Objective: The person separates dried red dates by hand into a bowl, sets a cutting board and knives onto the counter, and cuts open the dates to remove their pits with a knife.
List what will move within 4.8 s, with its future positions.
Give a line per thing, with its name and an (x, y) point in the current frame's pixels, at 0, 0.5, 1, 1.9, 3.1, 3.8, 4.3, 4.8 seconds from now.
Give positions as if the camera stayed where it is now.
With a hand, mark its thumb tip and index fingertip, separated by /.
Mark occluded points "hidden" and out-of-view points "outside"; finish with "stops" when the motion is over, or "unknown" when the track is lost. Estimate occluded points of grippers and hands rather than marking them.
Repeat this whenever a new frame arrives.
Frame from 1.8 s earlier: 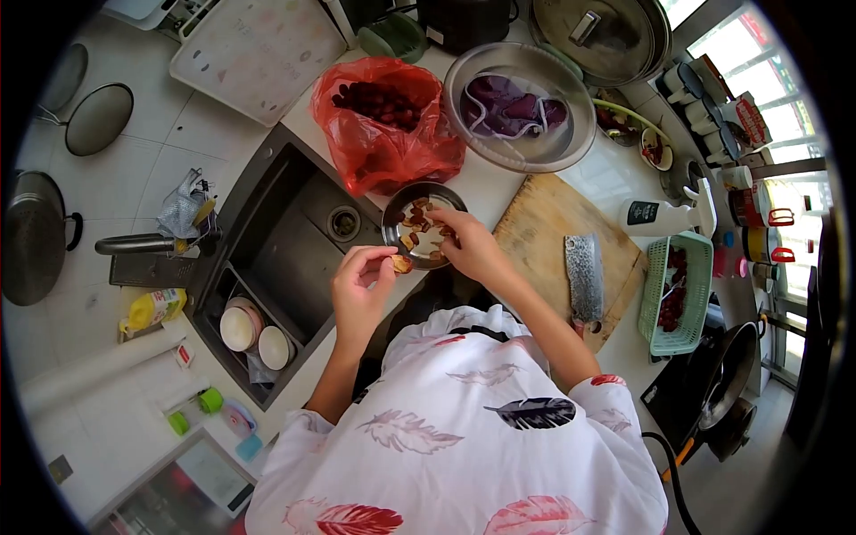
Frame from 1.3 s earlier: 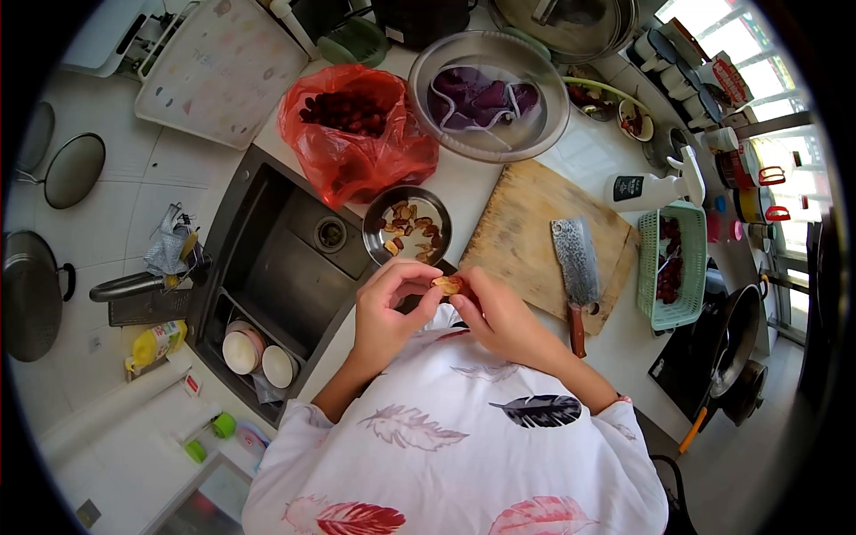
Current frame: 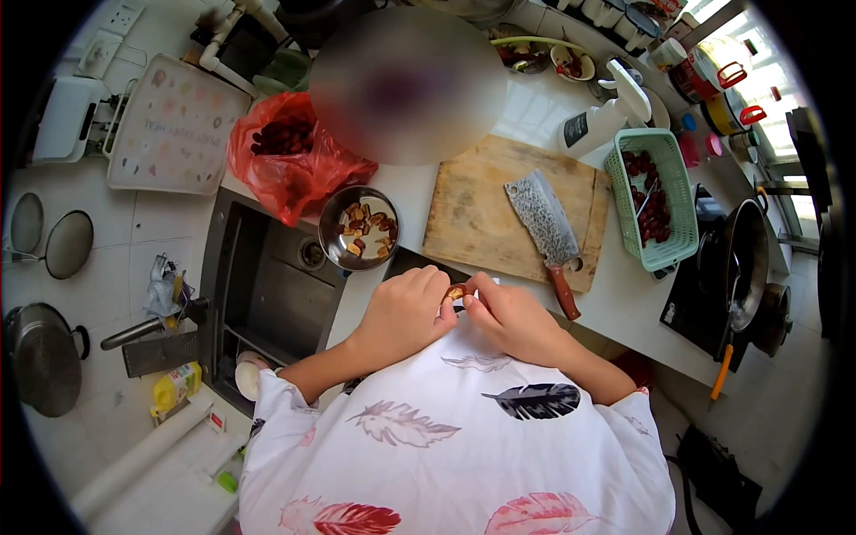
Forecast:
split red date half: (456, 292) (469, 309) (469, 310) (455, 304) (373, 276) (376, 289) (375, 290) (367, 295)
left hand: (445, 305)/(440, 298) (456, 324)/(452, 313) (454, 326)/(451, 312) (447, 313)/(443, 302) (371, 285)/(366, 288) (367, 295)/(364, 299) (361, 291)/(361, 297) (358, 298)/(354, 309)
right hand: (474, 302)/(476, 299) (467, 317)/(465, 323) (468, 317)/(463, 323) (460, 307)/(457, 305) (388, 288)/(385, 274) (388, 297)/(387, 285) (387, 246)/(390, 243) (397, 237)/(398, 230)

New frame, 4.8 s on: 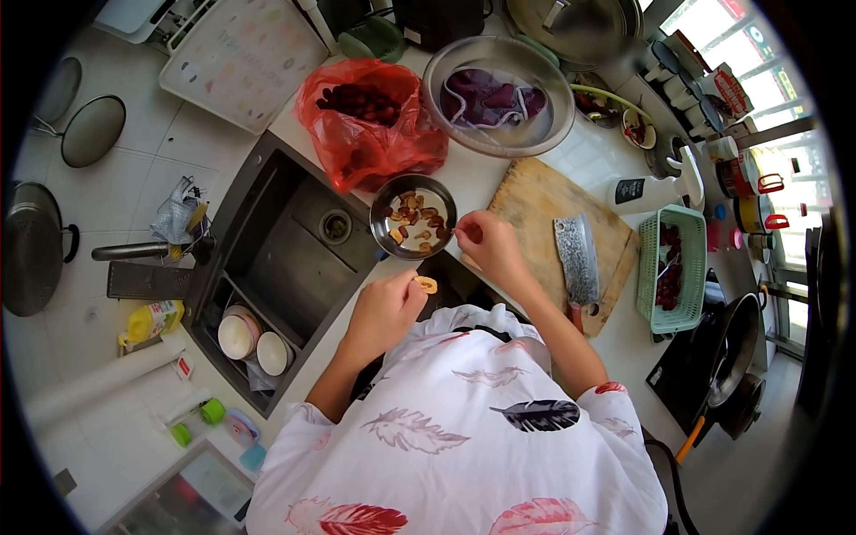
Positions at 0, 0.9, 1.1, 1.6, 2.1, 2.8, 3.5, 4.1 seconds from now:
split red date half: (425, 285) (295, 286) (303, 283) (375, 289) (388, 281) (406, 269) (411, 271) (414, 273)
left hand: (418, 285)/(407, 294) (286, 293)/(289, 301) (296, 290)/(293, 287) (373, 312)/(360, 299) (423, 301)/(398, 282) (409, 283)/(395, 269) (428, 286)/(402, 283) (418, 281)/(400, 275)
right hand: (460, 237)/(462, 231) (300, 296)/(307, 283) (311, 292)/(322, 280) (375, 311)/(401, 305) (407, 296)/(428, 304) (408, 272)/(410, 296) (414, 275)/(408, 297) (414, 277)/(401, 284)

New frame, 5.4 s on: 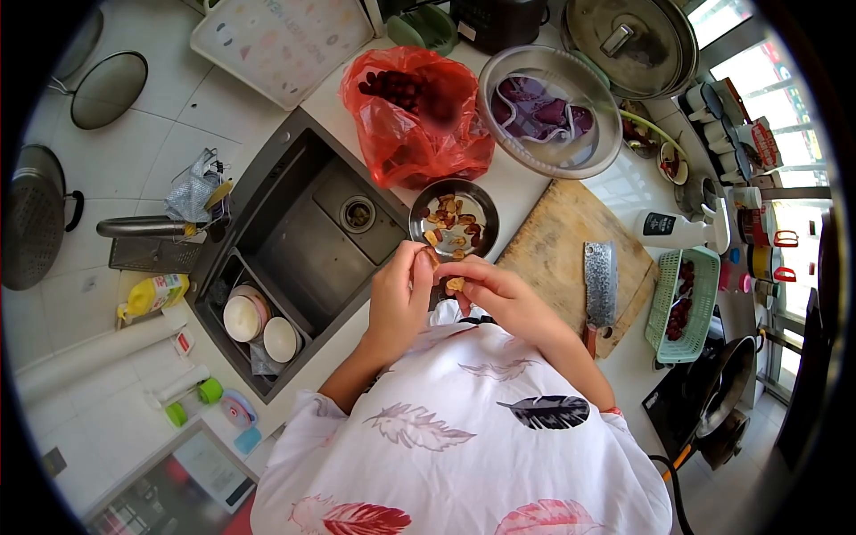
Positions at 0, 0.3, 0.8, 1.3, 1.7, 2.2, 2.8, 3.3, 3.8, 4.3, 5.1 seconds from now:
split red date half: (455, 284) (474, 264) hidden hidden hidden (460, 301) (447, 288) (457, 306) (466, 323) (460, 308) (451, 285)
left hand: (425, 258)/(426, 259) (428, 246)/(429, 239) (459, 278)/(470, 283) (467, 311)/(459, 311) (464, 306)/(454, 304) (452, 294)/(450, 305) (446, 292)/(443, 298) (451, 313)/(440, 308) (452, 318)/(443, 313) (443, 291)/(437, 294) (440, 268)/(441, 280)
right hand: (464, 292)/(440, 279) (473, 280)/(465, 255) (468, 297)/(465, 262) (462, 325)/(477, 314) (456, 317)/(470, 312) (470, 309)/(463, 315) (454, 305)/(464, 305) (460, 320)/(467, 323) (461, 321)/(476, 338) (455, 301)/(455, 324) (447, 281)/(447, 287)

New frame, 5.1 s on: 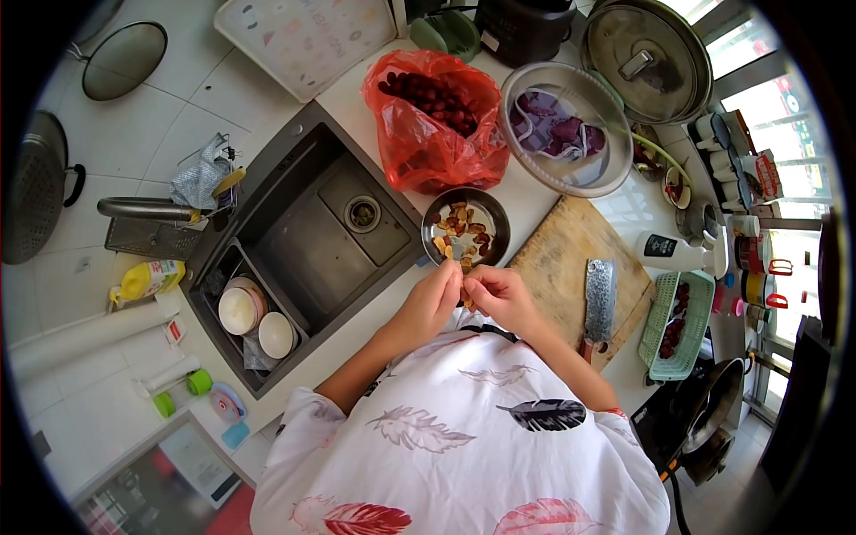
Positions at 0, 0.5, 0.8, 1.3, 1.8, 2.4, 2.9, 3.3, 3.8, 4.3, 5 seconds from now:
split red date half: (465, 293) (461, 274) (463, 270) (467, 263) (471, 256) hidden hidden hidden hidden hidden hidden
left hand: (458, 276)/(456, 287) (453, 265)/(451, 281) (454, 266)/(457, 277) (458, 273)/(459, 286) (415, 243)/(421, 257) (409, 237)/(411, 230) (570, 301)/(577, 289) (603, 299)/(603, 297) (627, 272)/(627, 270) (605, 314)/(608, 310) (568, 291)/(570, 284)
right hand: (462, 290)/(461, 295) (468, 275)/(468, 271) (462, 281)/(463, 272) (459, 288)/(464, 283) (479, 258)/(480, 248) (513, 240)/(510, 251) (560, 300)/(557, 289) (601, 335)/(597, 331) (671, 332)/(675, 333) (651, 314)/(660, 308) (591, 305)/(602, 296)

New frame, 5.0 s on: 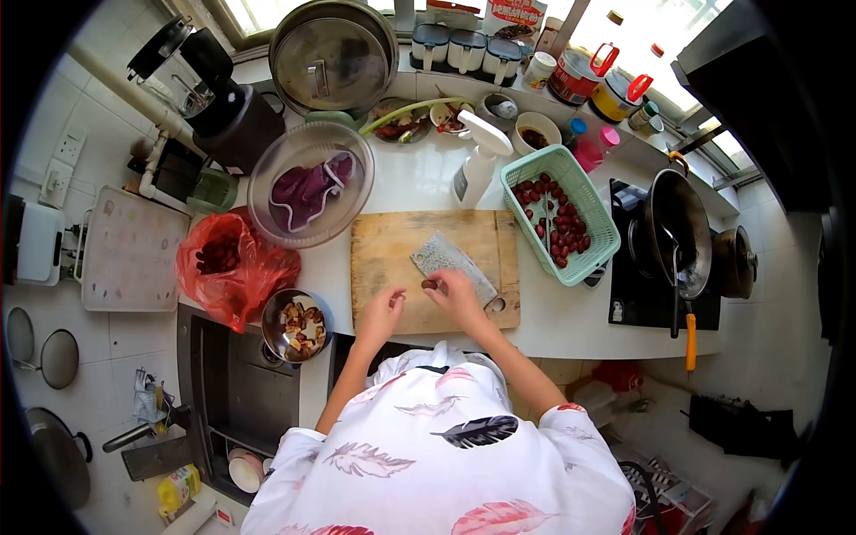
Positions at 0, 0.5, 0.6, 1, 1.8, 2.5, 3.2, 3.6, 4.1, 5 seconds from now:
cleaver with wooden handle: (459, 270) (463, 282) (462, 283) (462, 271) (410, 273) (407, 279) (406, 277) (405, 272) (406, 274) (410, 283)
whole dried red date: (429, 284) (383, 262) (382, 262) (396, 274) stops
left hand: (402, 299)/(403, 290) (398, 292)/(390, 274) (390, 273)/(383, 256) (397, 284)/(394, 260) (396, 283)/(390, 269) (399, 279)/(395, 274) stops
right hand: (430, 292)/(433, 277) (474, 337)/(490, 318) (475, 335)/(485, 319) (467, 316)/(478, 325) (419, 316)/(430, 328) (416, 319)/(427, 328) (416, 319)/(422, 326) (411, 315)/(419, 323) (413, 320)/(422, 328) (417, 325)/(425, 335)

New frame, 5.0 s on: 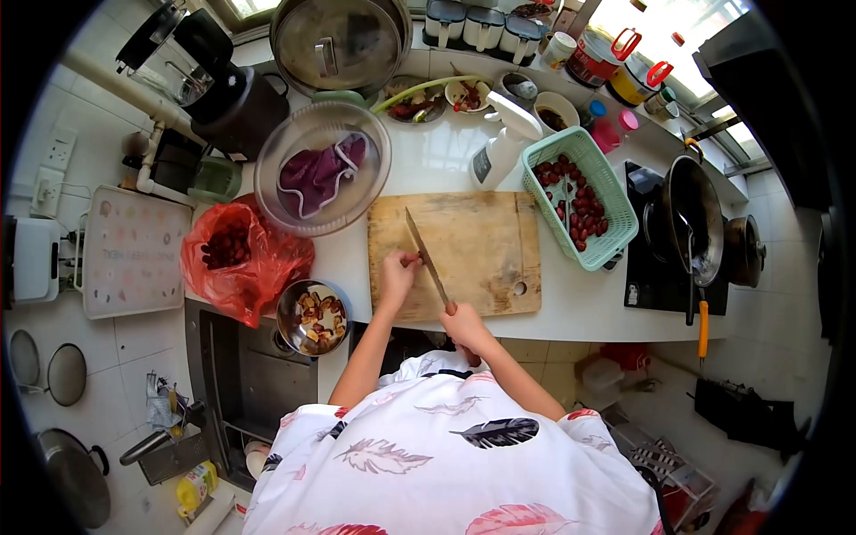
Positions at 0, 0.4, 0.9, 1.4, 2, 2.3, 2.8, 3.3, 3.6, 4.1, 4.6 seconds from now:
cleaver with wooden handle: (432, 269) (432, 270) (437, 267) (441, 267) (446, 266) (469, 258) (489, 255) (491, 269) stops
whole dried red date: (420, 257) (419, 257) (418, 254) (418, 251) (419, 243) (385, 231) (422, 278) (456, 316) (455, 329) stops
left hand: (418, 260)/(415, 258) (418, 258)/(414, 256) (418, 260)/(414, 259) (420, 253)/(419, 252) (420, 247)/(416, 238) (385, 230)/(385, 222) (420, 285)/(417, 269) (447, 330)/(448, 311) (450, 340)/(439, 336) (452, 338)/(442, 336) (447, 347)/(437, 338)
right hand: (441, 313)/(448, 323) (440, 317)/(448, 324) (448, 314)/(454, 325) (457, 316)/(465, 326) (455, 323)/(461, 333) (471, 314)/(481, 327) (495, 299)/(507, 296) (457, 327)/(468, 324) (462, 339)/(468, 333) (461, 329)/(462, 327) (458, 337)/(461, 332)

